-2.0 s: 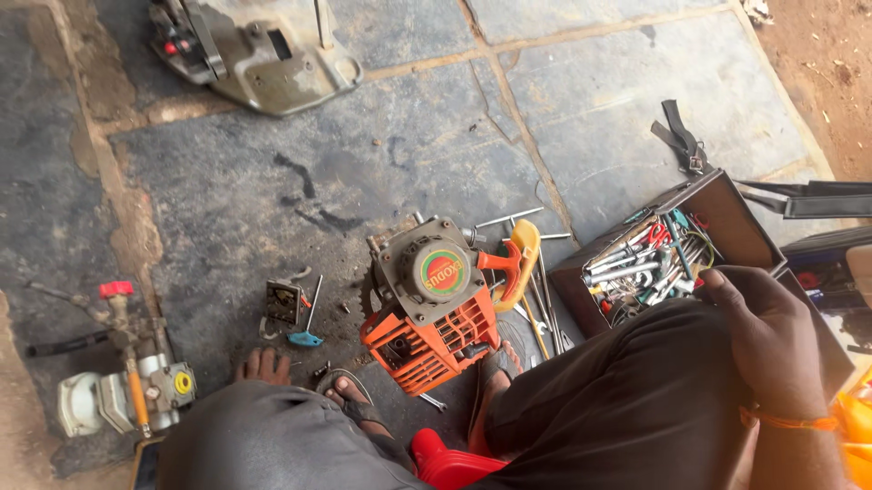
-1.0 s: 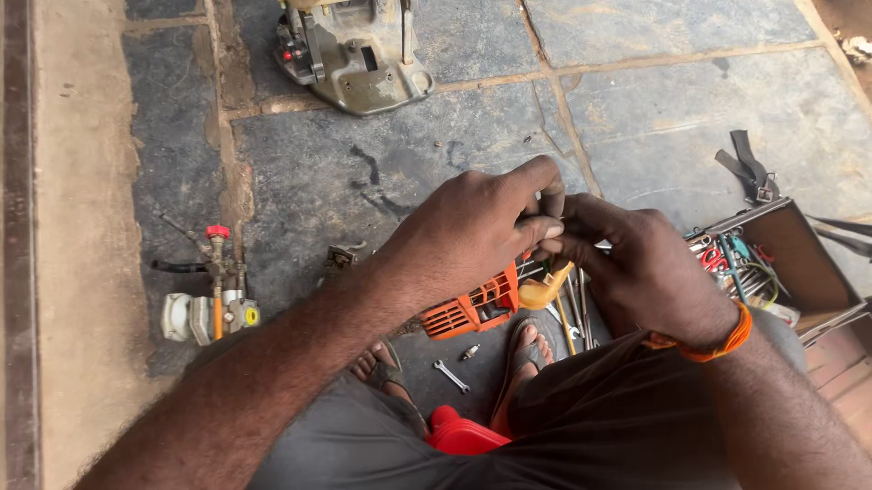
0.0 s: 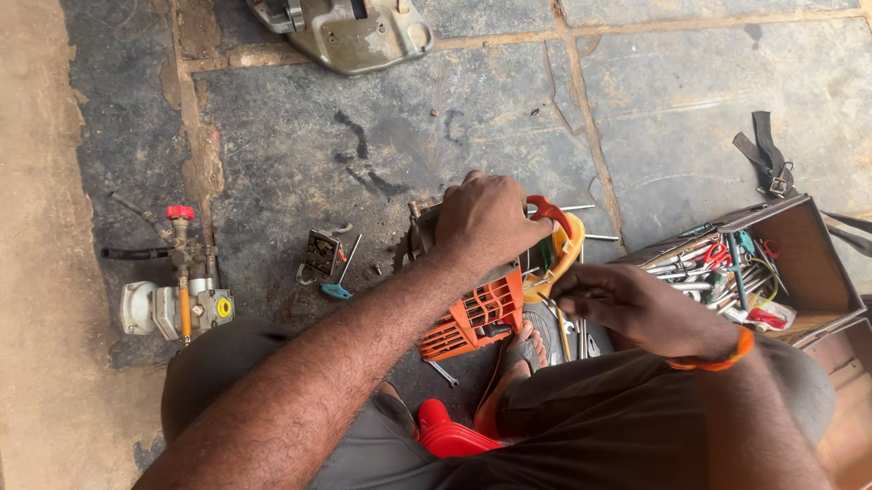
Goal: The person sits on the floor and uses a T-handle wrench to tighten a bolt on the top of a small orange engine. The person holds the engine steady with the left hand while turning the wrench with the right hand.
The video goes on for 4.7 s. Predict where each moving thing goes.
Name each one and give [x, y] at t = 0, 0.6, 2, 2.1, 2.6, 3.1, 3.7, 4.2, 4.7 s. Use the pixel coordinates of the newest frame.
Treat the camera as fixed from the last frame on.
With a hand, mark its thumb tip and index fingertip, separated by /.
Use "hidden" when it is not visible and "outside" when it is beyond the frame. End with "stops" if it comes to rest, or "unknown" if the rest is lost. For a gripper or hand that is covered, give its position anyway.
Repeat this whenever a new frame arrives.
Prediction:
small metal hex wrench: hidden [530, 267] [527, 257] [526, 255] [527, 255] [527, 255] [507, 264] [492, 271] [500, 275]
left hand: [552, 230]/[514, 221] [555, 217]/[521, 193] [560, 212]/[526, 202] [562, 212]/[527, 198] [558, 213]/[525, 204] [553, 206]/[524, 196] [542, 208]/[513, 201] [541, 201]/[509, 196] [549, 201]/[512, 195]
right hand: [564, 307]/[551, 298] [539, 267]/[532, 269] [541, 268]/[535, 253] [540, 267]/[536, 254] [540, 265]/[539, 248] [535, 290]/[548, 267] [515, 309]/[530, 318] [502, 272]/[490, 292] [520, 264]/[513, 281]

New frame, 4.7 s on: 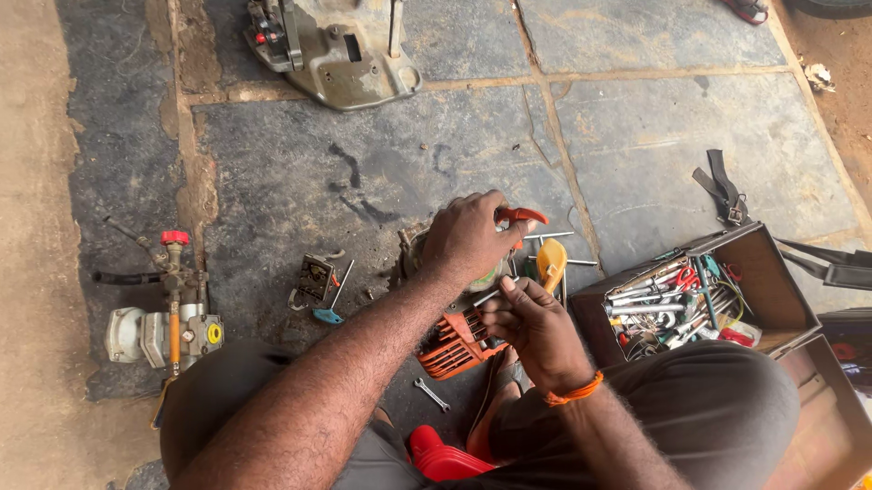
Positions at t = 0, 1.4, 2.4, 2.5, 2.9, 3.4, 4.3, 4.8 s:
small metal hex wrench: [490, 294] [524, 277] [517, 280] [519, 279] [481, 290] [517, 278] stops
right hand: [509, 283]/[503, 299] [537, 274]/[530, 276] [471, 314]/[487, 300] [464, 312]/[483, 301] [502, 283]/[519, 283] [531, 292]/[523, 274] [525, 278]/[519, 267] [529, 282]/[529, 268]

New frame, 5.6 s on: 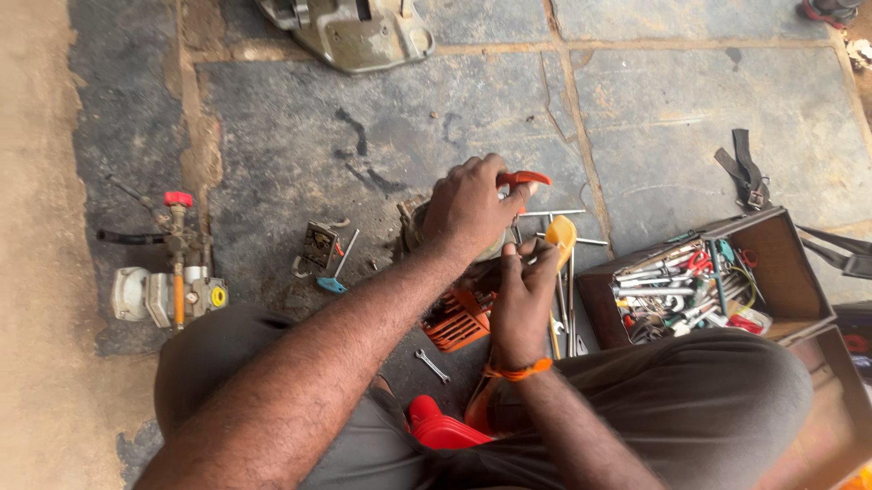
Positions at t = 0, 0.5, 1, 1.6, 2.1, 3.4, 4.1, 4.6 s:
small metal hex wrench: [519, 242] [499, 271] [534, 258] [532, 259] [524, 244] [497, 265] [534, 255] [523, 246]
right hand: [509, 249]/[518, 251] [528, 258]/[537, 240] [547, 257]/[539, 248] [545, 253]/[531, 243] [537, 244]/[527, 234] [527, 254]/[514, 266] [548, 250]/[541, 240] [532, 259]/[526, 246]

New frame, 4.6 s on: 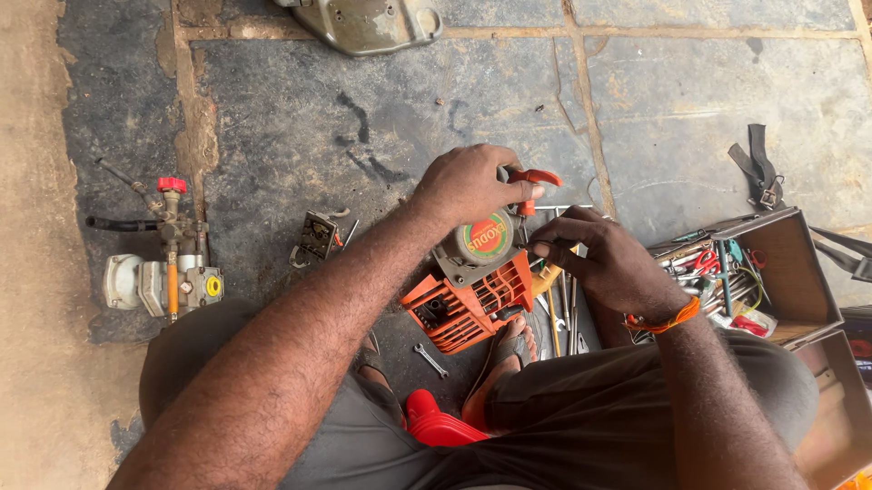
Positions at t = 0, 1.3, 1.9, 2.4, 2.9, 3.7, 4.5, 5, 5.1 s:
small metal hex wrench: [529, 245] [530, 245] [500, 259] [540, 253] [541, 251] [530, 245] stops
left hand: [543, 195]/[513, 184] [540, 185]/[516, 177] [533, 180]/[501, 175] [532, 183]/[502, 177] [531, 187]/[501, 177] [530, 190]/[498, 176] [538, 186]/[504, 173] stops
right hand: [538, 259]/[532, 245] [522, 288]/[542, 241] [521, 250]/[534, 233] [562, 260]/[563, 253] [566, 237]/[553, 246] [542, 249]/[535, 244] [544, 248]/[537, 233] [543, 250]/[559, 234] [536, 260]/[549, 240]

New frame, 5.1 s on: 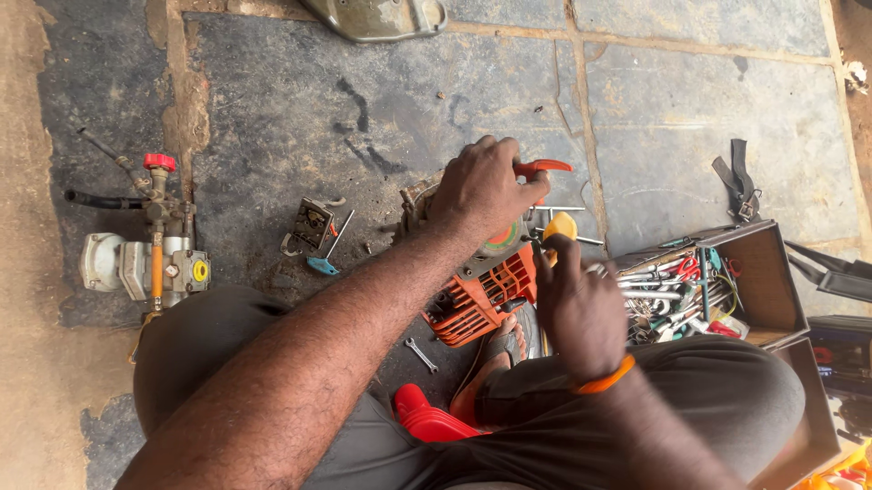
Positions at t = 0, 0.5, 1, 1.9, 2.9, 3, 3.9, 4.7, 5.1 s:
small metal hex wrench: [530, 240] [501, 254] [507, 259] [534, 237] [532, 236] [530, 236] [528, 241] [533, 234] [532, 244]
right hand: [536, 258]/[550, 239] [523, 246]/[542, 231] [526, 248]/[527, 238] [552, 245]/[545, 237] [551, 239]/[542, 234] [550, 239]/[540, 232] [497, 283]/[505, 254] [541, 252]/[551, 228] [548, 246]/[538, 235]

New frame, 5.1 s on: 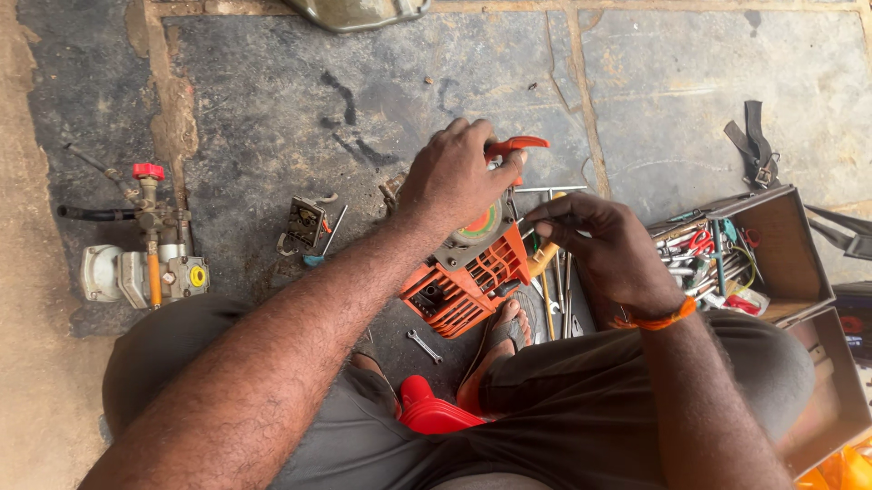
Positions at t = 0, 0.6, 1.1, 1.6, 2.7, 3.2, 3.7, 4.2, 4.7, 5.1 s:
right hand: [541, 231]/[530, 220] [531, 228]/[522, 215] [532, 226]/[530, 210] [513, 229]/[530, 199] [537, 231]/[543, 201] [537, 230]/[527, 221] [529, 225]/[526, 211] [533, 229]/[522, 218] [533, 223]/[526, 210] [535, 230]/[528, 216]

